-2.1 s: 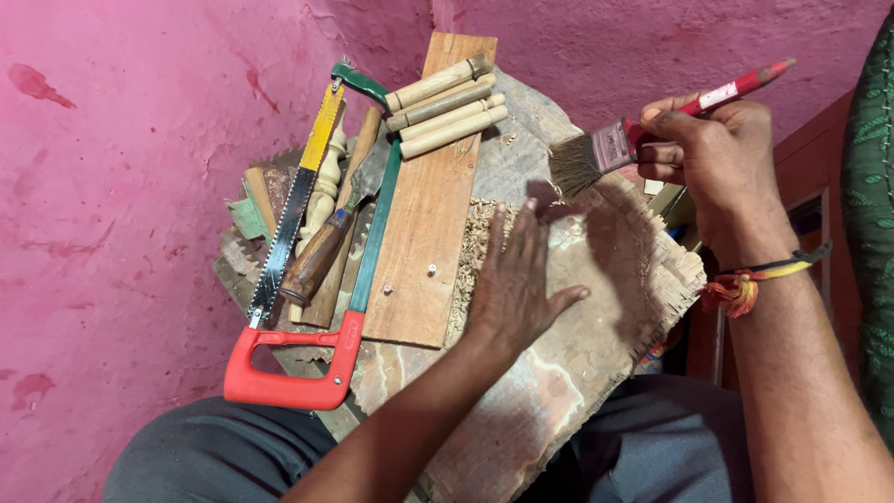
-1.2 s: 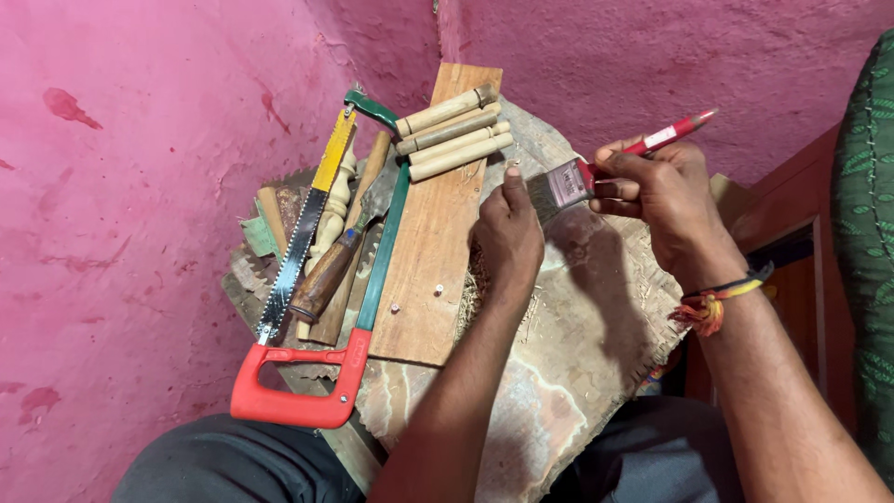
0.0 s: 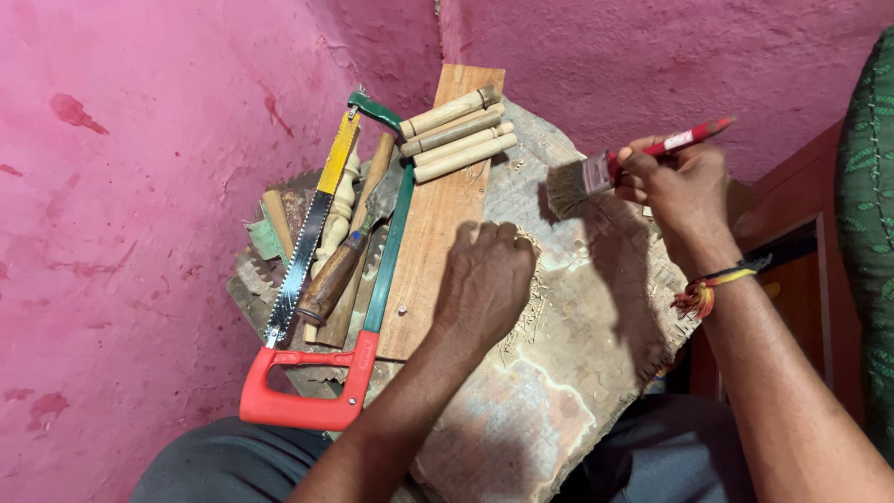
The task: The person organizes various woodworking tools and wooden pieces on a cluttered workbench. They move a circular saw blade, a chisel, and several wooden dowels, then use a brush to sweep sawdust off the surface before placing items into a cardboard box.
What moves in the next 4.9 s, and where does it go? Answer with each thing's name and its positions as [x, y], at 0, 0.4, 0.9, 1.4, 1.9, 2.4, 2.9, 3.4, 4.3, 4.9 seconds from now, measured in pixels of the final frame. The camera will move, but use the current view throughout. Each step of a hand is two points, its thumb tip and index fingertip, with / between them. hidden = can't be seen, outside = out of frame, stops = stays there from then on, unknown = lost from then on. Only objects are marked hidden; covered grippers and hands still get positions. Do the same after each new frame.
red-handled paintbrush: [626, 162] [615, 115] [577, 179] [579, 151] [574, 181] [570, 193] [627, 174] [618, 170] [604, 174] [556, 186]
left hand: [513, 258]/[511, 256] [495, 304]/[502, 288] [457, 279]/[457, 273] [459, 314]/[452, 281] [466, 315]/[454, 265] [516, 237]/[526, 235] [539, 283]/[531, 241] [446, 229]/[458, 221] [394, 252]/[393, 257] [462, 234]/[444, 209]
right hand: [626, 151]/[623, 154] [625, 102]/[617, 105] [591, 165]/[583, 176] [586, 144]/[578, 152] [579, 175]/[572, 180] [590, 179]/[578, 181] [649, 156]/[635, 157] [647, 152]/[625, 153] [630, 156]/[614, 158] [573, 168]/[564, 174]

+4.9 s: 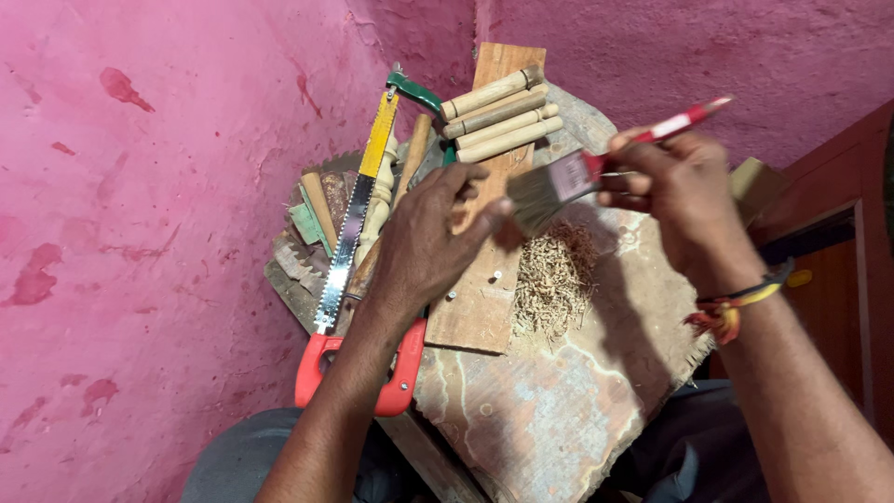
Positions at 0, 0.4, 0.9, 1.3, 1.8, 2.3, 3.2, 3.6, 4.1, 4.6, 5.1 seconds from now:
red-handled paintbrush: [605, 162] [518, 198] [494, 242] [566, 229] [547, 180] [526, 189] [486, 192] [490, 179] stops
open cardboard box: [751, 193] [751, 193] [751, 193] [751, 193] [751, 193] [751, 193] [751, 193] [751, 193] [733, 195] [730, 195] [743, 136]
left hand: [509, 209]/[486, 184] [450, 167]/[424, 140] [435, 192]/[420, 171] [434, 195]/[419, 178] [442, 200]/[428, 188] [511, 233]/[477, 147] [488, 224]/[459, 185] [482, 226]/[452, 185] [465, 244]/[433, 192] [461, 243]/[428, 196] [466, 224]/[434, 181]
right hand: [625, 144]/[614, 150] [529, 184]/[528, 187] [505, 235]/[510, 237] [572, 217]/[584, 224] [557, 170]/[554, 174] [541, 174]/[536, 177] [698, 146]/[690, 148] [715, 248]/[720, 257] [694, 258]/[709, 281] [705, 265]/[708, 279] [728, 206]/[733, 232]

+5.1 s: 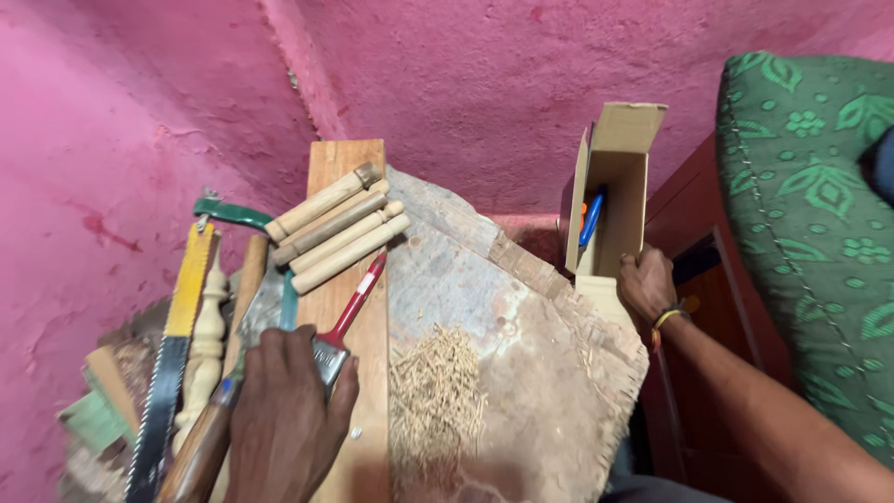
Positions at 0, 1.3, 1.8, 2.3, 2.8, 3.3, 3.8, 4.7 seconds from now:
open cardboard box: [609, 210] [462, 233] [463, 238] [442, 231] [421, 247] stops
pile of wood shavings: [437, 394] [437, 394] [437, 394] [437, 394] [437, 394] [442, 411] [432, 407] [458, 388]
left hand: [352, 367]/[308, 326] [370, 335]/[353, 267] [428, 344]/[389, 261] [427, 335]/[397, 253] [401, 295]/[376, 230] [475, 328]/[403, 201] [461, 317]/[445, 297] [427, 264]/[433, 238]
right hand: [625, 254]/[637, 277] [577, 187]/[581, 208] [550, 208]/[555, 229] [530, 190]/[529, 223] [583, 234]/[572, 262] [428, 444]/[418, 342] [440, 435]/[419, 364] [449, 376]/[459, 352]

